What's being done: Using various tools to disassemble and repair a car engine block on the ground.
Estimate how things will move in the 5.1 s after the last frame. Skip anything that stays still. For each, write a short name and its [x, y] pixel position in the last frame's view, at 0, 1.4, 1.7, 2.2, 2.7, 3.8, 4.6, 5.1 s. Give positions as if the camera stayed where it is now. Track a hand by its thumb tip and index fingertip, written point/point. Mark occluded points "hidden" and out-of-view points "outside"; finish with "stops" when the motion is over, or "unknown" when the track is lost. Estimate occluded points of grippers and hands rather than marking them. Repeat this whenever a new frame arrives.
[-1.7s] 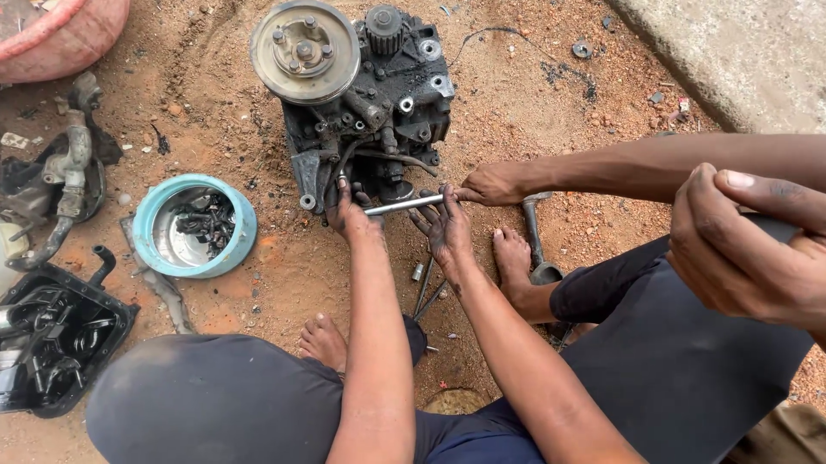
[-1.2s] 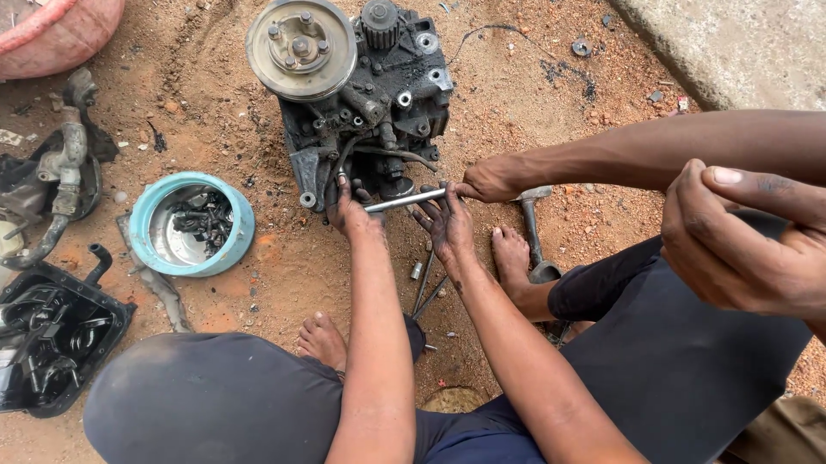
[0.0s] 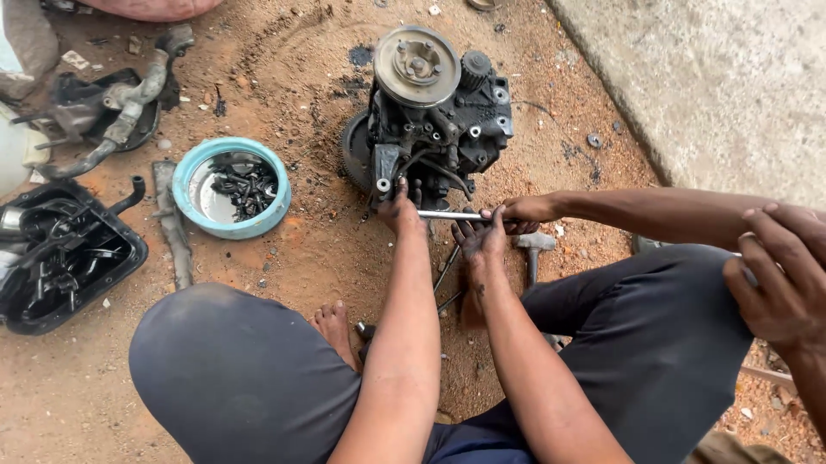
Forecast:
L-shaped steel socket wrench: [449, 215] [454, 211] [457, 210] [467, 198] [496, 195] [499, 212] [494, 210] [485, 215]
left hand: [401, 178]/[402, 178] [408, 175]/[407, 175] [410, 175]/[411, 177] [409, 181]/[417, 178] [424, 190]/[434, 179] [400, 139]/[366, 130] [348, 134]/[347, 120] [406, 200]/[420, 201]
right hand: [505, 207]/[481, 211] [509, 203]/[497, 211] [518, 200]/[502, 210] [516, 176]/[508, 178] [522, 180]/[511, 179] [547, 193]/[531, 196] [544, 189]/[525, 192] [539, 199]/[520, 202]

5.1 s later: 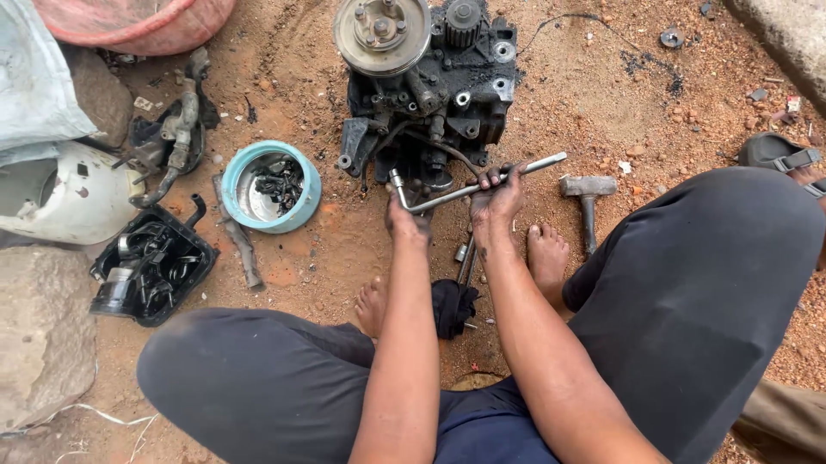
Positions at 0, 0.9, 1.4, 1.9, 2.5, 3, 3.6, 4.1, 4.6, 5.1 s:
L-shaped steel socket wrench: [470, 189] [432, 198] [426, 213] [440, 204] [439, 208] [435, 203] [437, 199] [424, 197] [419, 176] [432, 168]
left hand: [387, 187]/[405, 185] [375, 166]/[377, 161] [374, 162]/[373, 156] [373, 163]/[373, 157] [376, 161]/[368, 152] [377, 166]/[363, 161] [379, 163]/[381, 159] [368, 167]/[367, 159] [362, 158]/[354, 150] [365, 197]/[360, 190]
right hand: [526, 163]/[506, 170] [494, 202]/[496, 205] [471, 228]/[478, 230] [511, 230]/[524, 220] [506, 239]/[507, 225] [497, 229]/[510, 218] [506, 228]/[506, 209] [506, 199]/[501, 197] [742, 135]/[698, 125] outside/[796, 62]

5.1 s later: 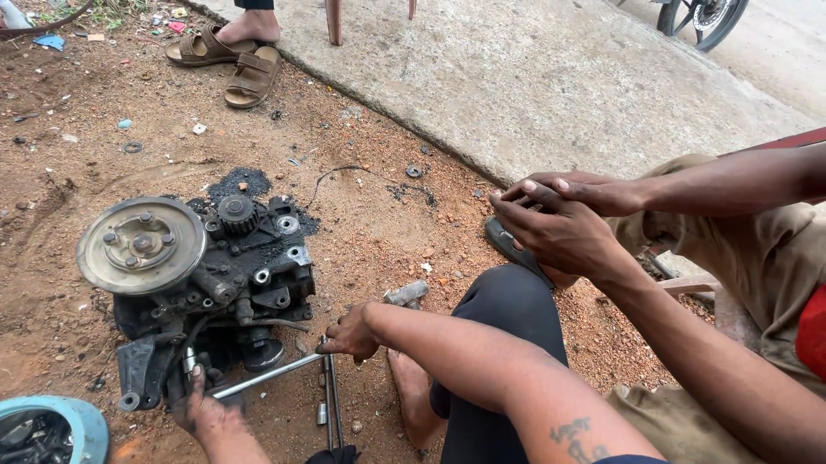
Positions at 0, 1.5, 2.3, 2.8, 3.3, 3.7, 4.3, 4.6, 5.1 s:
L-shaped steel socket wrench: [266, 376] [262, 387] [247, 391] [254, 394] [253, 395] [257, 392] [254, 389] [255, 392] [248, 382]
left hand: [194, 426]/[185, 420] [196, 367]/[197, 359] [187, 392]/[192, 360] [191, 391]/[195, 366] [196, 383]/[183, 372] [197, 373]/[188, 362] [199, 378]/[197, 362] [200, 379]/[188, 363] [174, 423]/[147, 405]
right hand: [561, 192]/[506, 203] [287, 396]/[286, 366] [276, 411]/[263, 378] [280, 412]/[273, 379] [290, 417]/[281, 378] [291, 405]/[283, 375] [284, 403]/[272, 370] [293, 404]/[291, 384] [287, 399]/[283, 368]

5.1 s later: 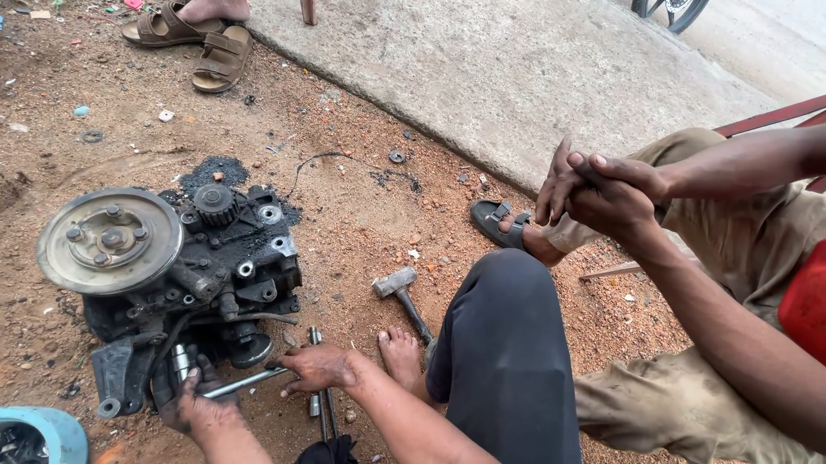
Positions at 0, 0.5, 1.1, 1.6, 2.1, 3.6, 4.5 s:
L-shaped steel socket wrench: [241, 383] [244, 382] [264, 391] [264, 388] [269, 389] [346, 349] [355, 341]
right hand: [283, 399]/[277, 366] [286, 397]/[283, 368] [300, 404]/[292, 371] [303, 411]/[289, 367] [304, 409]/[294, 367] [376, 334]/[381, 310] [389, 317]/[385, 309]

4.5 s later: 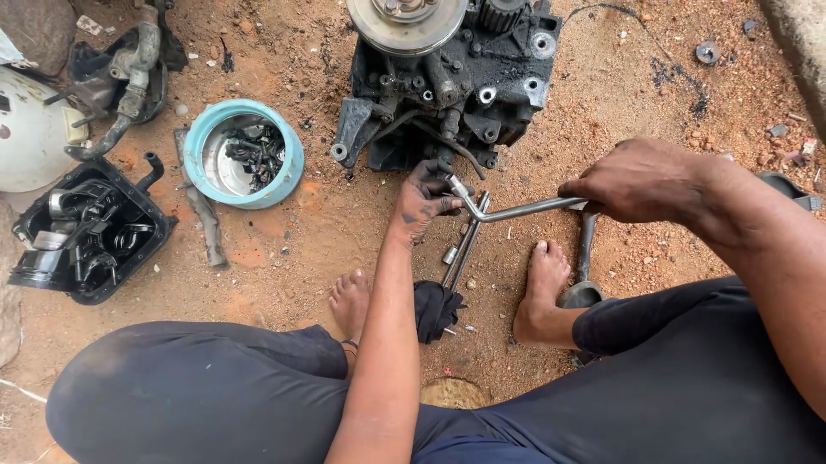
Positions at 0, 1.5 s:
L-shaped steel socket wrench: [529, 209] [664, 30]
left hand: [462, 201]/[456, 174] [466, 180]/[482, 174]
right hand: [583, 210]/[581, 199] [708, 115]/[699, 102]

